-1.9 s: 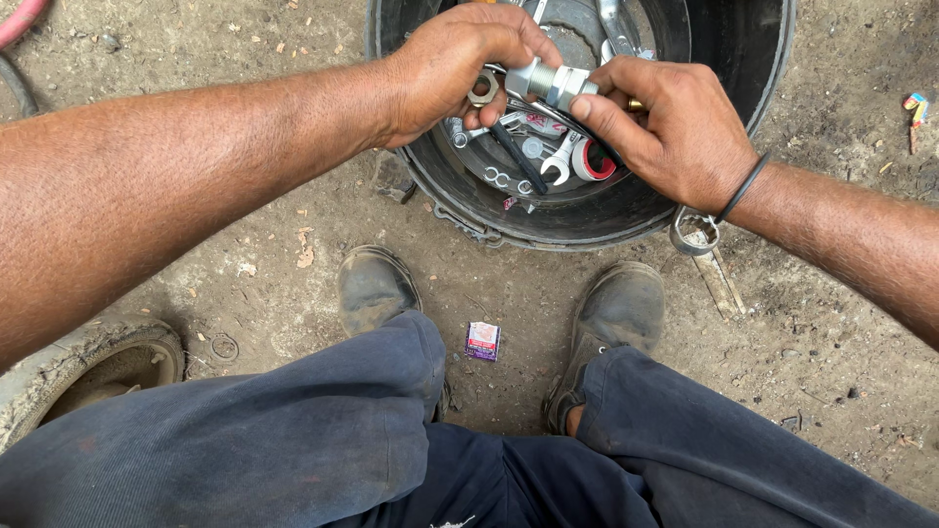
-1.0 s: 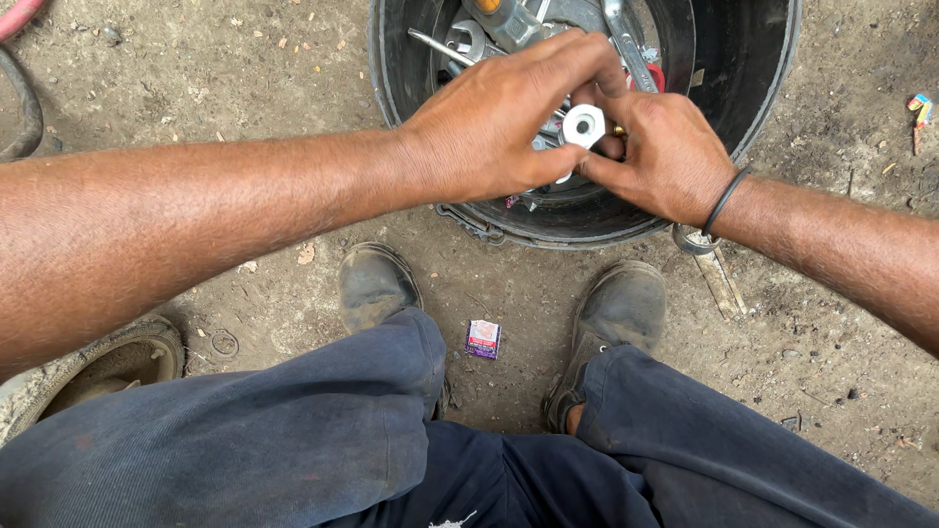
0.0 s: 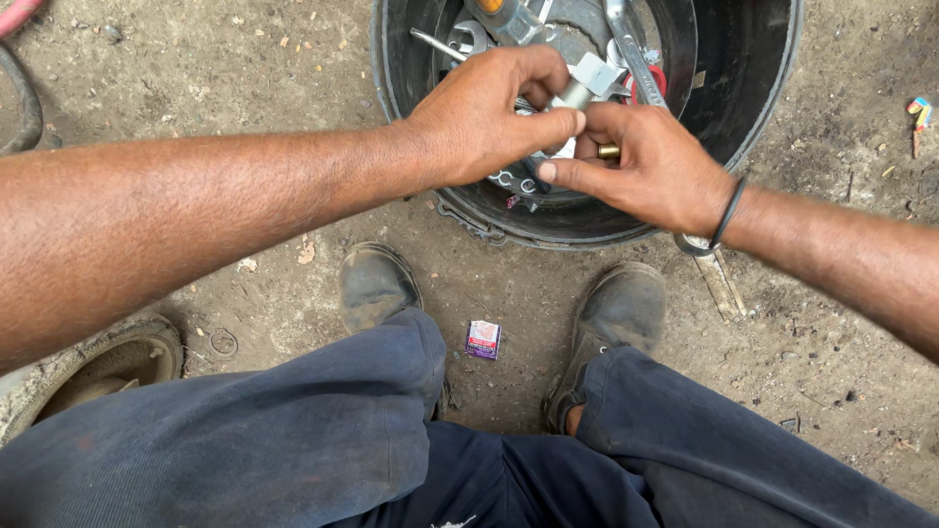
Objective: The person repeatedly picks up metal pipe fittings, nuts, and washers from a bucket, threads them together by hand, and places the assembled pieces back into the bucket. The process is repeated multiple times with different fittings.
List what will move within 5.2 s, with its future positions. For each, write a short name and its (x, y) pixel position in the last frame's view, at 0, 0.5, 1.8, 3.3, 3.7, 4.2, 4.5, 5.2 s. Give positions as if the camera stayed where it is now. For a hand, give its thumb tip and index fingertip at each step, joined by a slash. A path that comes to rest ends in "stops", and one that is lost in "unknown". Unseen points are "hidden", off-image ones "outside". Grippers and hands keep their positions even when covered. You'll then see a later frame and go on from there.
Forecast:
silver threaded pipe fitting: (572, 100) (554, 92) (528, 98) (526, 92) (528, 93) (532, 99) (531, 95) (532, 89)
large silver hex cap nut: (594, 75) (586, 95) (565, 99) (566, 93) (569, 93) (571, 99) (574, 96) (577, 87)
small brass fitting: (607, 151) (615, 129) hidden (640, 110) stops
left hand: (570, 124)/(562, 99) (566, 108)/(553, 68) (540, 75)/(539, 106) (537, 70)/(538, 93) (540, 70)/(538, 96) (542, 76)/(539, 101) (541, 73)/(541, 98) (537, 65)/(533, 101)
right hand: (555, 176)/(580, 163) (589, 71)/(581, 138) (562, 115)/(585, 93) (577, 125)/(598, 78) (571, 130)/(595, 73) (574, 111)/(588, 111) (570, 123)/(591, 89) (573, 124)/(585, 76)

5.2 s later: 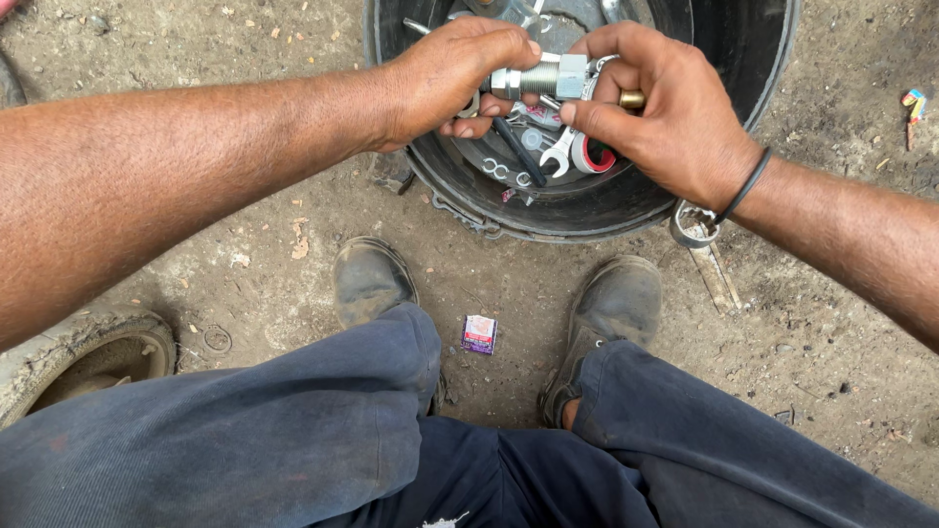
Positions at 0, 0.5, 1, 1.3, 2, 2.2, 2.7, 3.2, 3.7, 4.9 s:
silver threaded pipe fitting: (527, 79) (529, 76) (535, 74) (525, 54) (518, 71) (518, 70) (516, 74) (513, 69) (525, 66) (548, 47)
large silver hex cap nut: (572, 76) (574, 75) (581, 81) (593, 78) (643, 84) (648, 79) (634, 99) (610, 74) (580, 53) (597, 50)
thin steel hex nut: (468, 104) (471, 103) (476, 100) (469, 85) (470, 89) (470, 88) (469, 93) (463, 93) (464, 92) hidden
small brass fitting: (632, 100) (623, 97) (626, 98) (628, 99) hidden hidden hidden hidden (639, 42) hidden
left hand: (531, 54)/(528, 92) (537, 47)/(536, 83) (540, 44)/(537, 82) (519, 36)/(535, 44) (509, 55)/(533, 72) (509, 55)/(533, 71) (511, 48)/(529, 74) (506, 50)/(526, 63) (532, 38)/(531, 91) (559, 58)/(568, 39)
right hand: (568, 114)/(580, 65) (565, 110)/(576, 68) (568, 98)/(573, 79) (606, 63)/(593, 85) (582, 84)/(574, 80) (593, 65)/(572, 54) (587, 94)/(549, 68) (609, 95)/(595, 62) (572, 92)/(563, 31) (612, 46)/(639, 83)

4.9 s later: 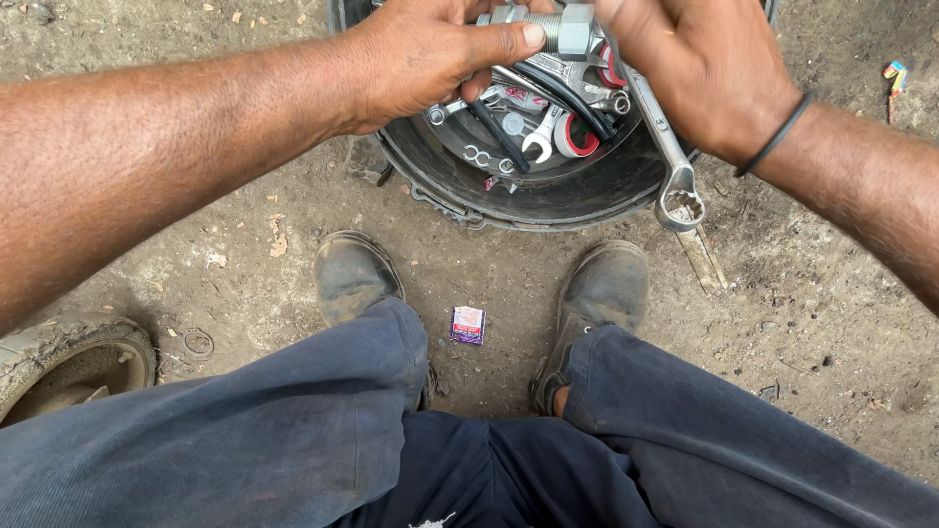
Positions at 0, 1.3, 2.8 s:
large silver hex cap nut: (577, 29) (555, 46) hidden
left hand: (537, 39)/(546, 19) (527, 45)/(527, 63) (442, 29)/(432, 10)
right hand: (592, 25)/(621, 64) (572, 21)/(589, 48) (525, 103)/(541, 5)

